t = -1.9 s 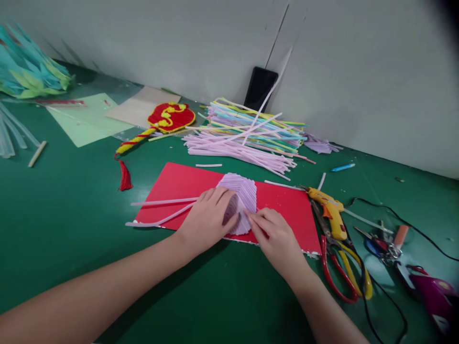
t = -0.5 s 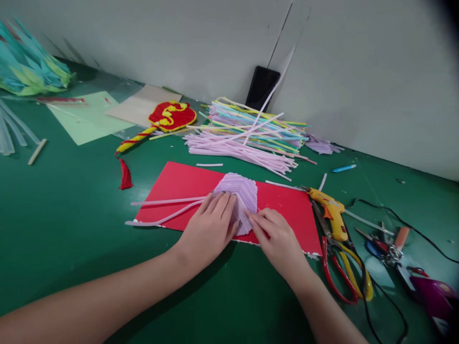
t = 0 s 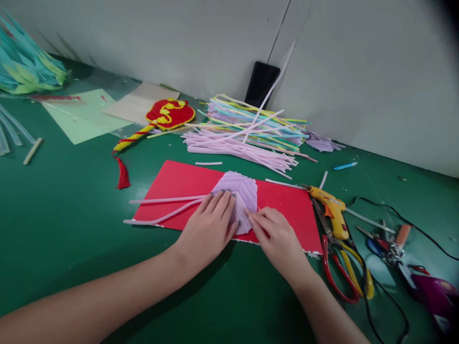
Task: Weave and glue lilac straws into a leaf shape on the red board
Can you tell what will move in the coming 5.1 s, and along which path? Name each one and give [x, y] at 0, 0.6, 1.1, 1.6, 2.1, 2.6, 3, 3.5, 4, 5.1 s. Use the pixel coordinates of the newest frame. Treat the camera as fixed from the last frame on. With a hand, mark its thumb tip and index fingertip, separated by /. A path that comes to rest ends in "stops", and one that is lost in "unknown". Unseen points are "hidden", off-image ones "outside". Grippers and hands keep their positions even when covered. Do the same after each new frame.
right hand: [252, 222]/[242, 213] [252, 222]/[242, 214] [258, 218]/[249, 215] [256, 218]/[250, 212] [256, 219]/[252, 215] [256, 219]/[252, 218] [253, 219]/[251, 219] [254, 216]/[254, 219] [253, 216]/[255, 221] [260, 205]/[259, 205]

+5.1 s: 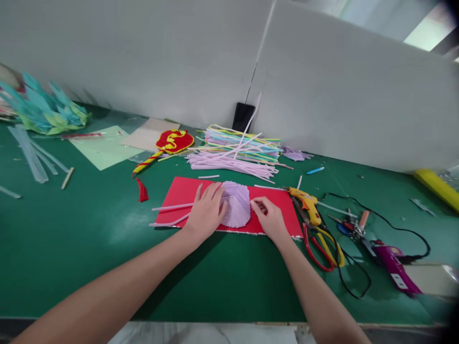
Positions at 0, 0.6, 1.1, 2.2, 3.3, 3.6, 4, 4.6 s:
lilac woven leaf: [235, 204] [233, 203] [230, 215] [239, 185] [232, 199] [231, 200] [230, 201] [234, 200]
left hand: [224, 201]/[226, 191] [217, 197]/[217, 194] [220, 195]/[220, 196] [223, 191]/[223, 184] [222, 190]/[225, 179] [215, 191]/[217, 176] [206, 192]/[214, 182] [216, 192]/[219, 185]
right hand: [252, 202]/[251, 204] [248, 193]/[249, 200] [244, 195]/[243, 188] [263, 187]/[263, 188] [247, 192]/[246, 195] stops

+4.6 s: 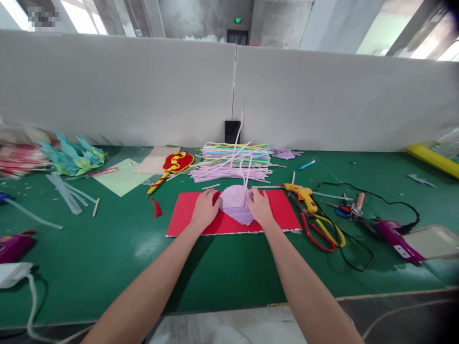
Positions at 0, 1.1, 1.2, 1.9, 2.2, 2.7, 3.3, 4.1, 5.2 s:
single lilac straw: hidden hidden hidden hidden hidden hidden [230, 166] [270, 184] [265, 213]
left hand: [219, 199]/[221, 192] [222, 196]/[218, 184] [219, 195]/[214, 180] [218, 198]/[219, 187] [229, 209]/[232, 195] [229, 209]/[232, 196] [229, 209]/[231, 197] [215, 198]/[219, 193] [235, 221]/[238, 207]
right hand: [248, 195]/[246, 197] [249, 189]/[249, 193] [245, 191]/[246, 194] [247, 196]/[249, 202] [247, 199]/[249, 203] [235, 183]/[234, 185] [223, 167]/[219, 168] [246, 181]/[243, 181] [244, 212]/[243, 214]

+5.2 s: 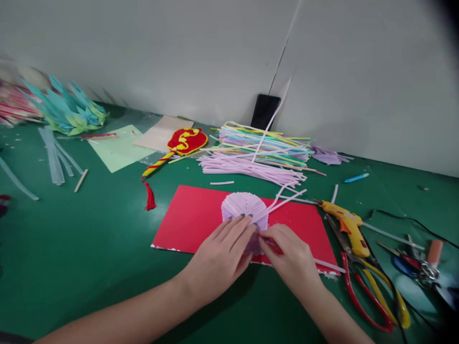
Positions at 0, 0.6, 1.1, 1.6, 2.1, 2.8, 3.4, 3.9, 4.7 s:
single lilac straw: [298, 251] [292, 252] [292, 253] [291, 252] [290, 243] [290, 237] [289, 238] [287, 233] [275, 210]
left hand: [248, 249]/[257, 228] [249, 259]/[244, 222] [249, 258]/[242, 221] [252, 259]/[243, 221] stops
right hand: [263, 237]/[260, 239] [259, 240]/[257, 240] [258, 240]/[256, 240] [259, 238]/[256, 238] [257, 235]/[250, 229] [253, 232]/[248, 228] [253, 232]/[249, 229] [253, 231]/[248, 228] [251, 226]/[246, 229]

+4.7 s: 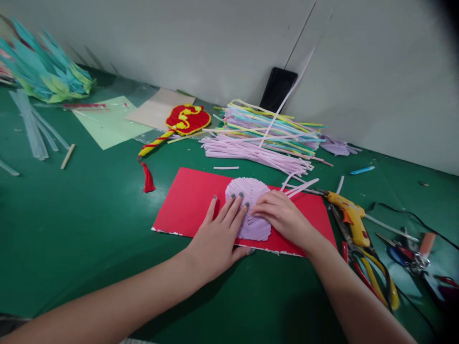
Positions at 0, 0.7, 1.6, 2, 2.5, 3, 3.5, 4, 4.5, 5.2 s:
yellow hot glue gun: [352, 214] [352, 214] [352, 214] [352, 214] [352, 214] [352, 214] [352, 214] [351, 208] [420, 202] [300, 182]
right hand: [256, 213]/[251, 216] [261, 212]/[254, 214] [277, 206]/[270, 206] [280, 206]/[271, 202] [258, 230]/[253, 201] unknown

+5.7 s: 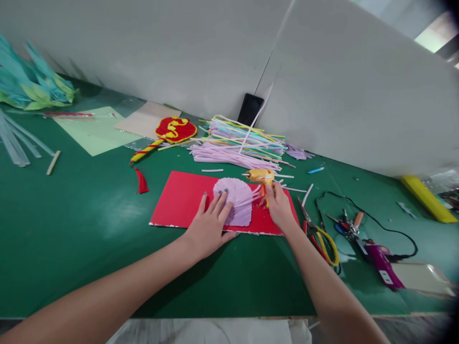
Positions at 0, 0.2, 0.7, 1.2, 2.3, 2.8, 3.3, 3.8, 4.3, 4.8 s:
yellow hot glue gun: [263, 178] [254, 183] [265, 190] [267, 197] [267, 200] [267, 200] [267, 200] [268, 200] [272, 198] [278, 197]
right hand: [267, 186]/[263, 188] [261, 189]/[259, 191] [270, 199]/[270, 197] [264, 210]/[275, 201] [267, 212]/[276, 205] [269, 212]/[275, 206] [270, 212]/[275, 206] [271, 211]/[276, 206] [275, 210]/[280, 204] [280, 211]/[286, 204]

